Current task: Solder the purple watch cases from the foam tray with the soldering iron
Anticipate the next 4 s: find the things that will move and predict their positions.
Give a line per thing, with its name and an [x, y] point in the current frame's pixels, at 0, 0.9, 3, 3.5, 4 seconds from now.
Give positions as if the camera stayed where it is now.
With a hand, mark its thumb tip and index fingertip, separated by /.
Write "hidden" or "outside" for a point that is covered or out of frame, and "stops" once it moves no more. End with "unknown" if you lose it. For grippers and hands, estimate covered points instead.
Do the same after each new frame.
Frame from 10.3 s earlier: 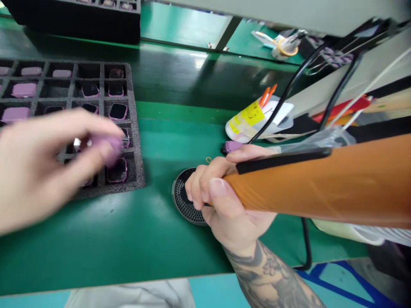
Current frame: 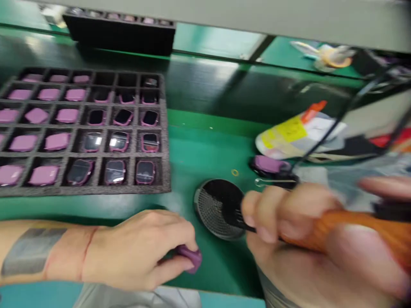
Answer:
orange electric screwdriver: [328, 229] [317, 225] hidden hidden [300, 219]
purple watch case: [189, 256] [185, 255] [194, 225] [190, 230] [187, 236]
left hand: [192, 258]/[190, 262] [198, 289]/[205, 223] [194, 236]/[191, 235] unknown
right hand: [332, 230]/[376, 194] [290, 212]/[315, 201] unknown

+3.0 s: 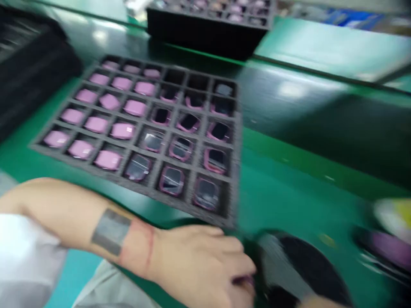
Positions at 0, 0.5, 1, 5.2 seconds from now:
purple watch case: [243, 281] [238, 286] [232, 291] [237, 285]

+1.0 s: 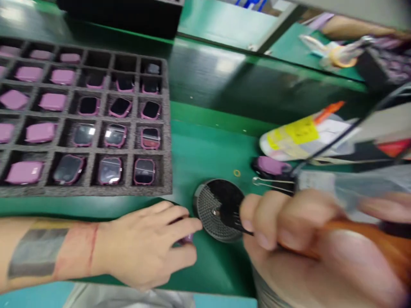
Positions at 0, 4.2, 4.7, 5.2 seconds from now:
orange electric screwdriver: [328, 240] hidden [311, 246] [316, 243]
left hand: [178, 253]/[183, 248] [187, 241]/[184, 238] [177, 252]/[183, 250] [180, 242]/[191, 237]

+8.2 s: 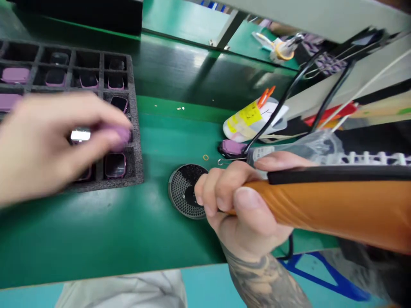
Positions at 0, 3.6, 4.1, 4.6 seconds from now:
orange electric screwdriver: [302, 198] hidden [222, 221] [233, 195]
purple watch case: hidden [163, 219] [161, 223] [167, 228]

